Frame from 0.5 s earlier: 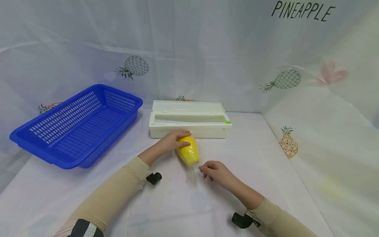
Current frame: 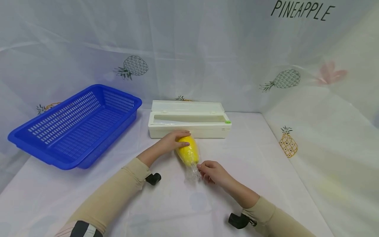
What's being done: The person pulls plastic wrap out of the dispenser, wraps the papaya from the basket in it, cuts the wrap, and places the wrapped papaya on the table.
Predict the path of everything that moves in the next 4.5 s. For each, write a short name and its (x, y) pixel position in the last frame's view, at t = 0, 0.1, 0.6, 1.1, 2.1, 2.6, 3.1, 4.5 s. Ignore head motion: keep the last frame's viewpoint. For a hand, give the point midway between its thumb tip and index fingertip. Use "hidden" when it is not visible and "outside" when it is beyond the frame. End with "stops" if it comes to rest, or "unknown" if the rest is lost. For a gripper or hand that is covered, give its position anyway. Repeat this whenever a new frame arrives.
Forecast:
right hand: (199, 172) (198, 172) (203, 173) (199, 177) (202, 181) (201, 185) (202, 172) (195, 183)

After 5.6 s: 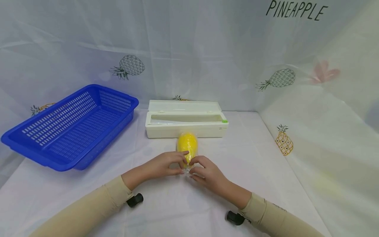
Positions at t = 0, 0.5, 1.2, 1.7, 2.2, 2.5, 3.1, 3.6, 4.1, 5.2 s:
yellow papaya in plastic wrap: (187, 149) (187, 149) (189, 148) (189, 149) (189, 149) (191, 151) (190, 150) (187, 154) (178, 157) (177, 158)
left hand: (183, 175) (185, 172) (188, 164) (190, 152) (190, 156) (190, 156) (187, 155) (183, 140) (173, 140) (165, 153)
right hand: (191, 178) (194, 170) (196, 160) (198, 151) (196, 155) (197, 153) (196, 150) (190, 152) (179, 154) (185, 161)

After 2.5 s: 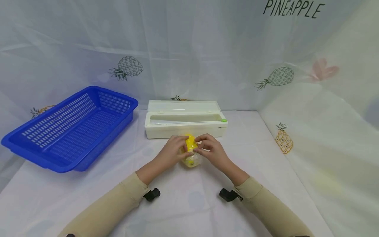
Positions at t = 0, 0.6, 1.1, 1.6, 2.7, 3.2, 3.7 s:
yellow papaya in plastic wrap: (190, 151) (189, 150) (186, 154) (177, 157) (176, 158) (180, 148) (182, 144)
left hand: (190, 156) (187, 155) (182, 139) (172, 140) (164, 153) (169, 148) (176, 143)
right hand: (196, 153) (195, 150) (190, 152) (178, 154) (185, 161) (188, 148) (189, 143)

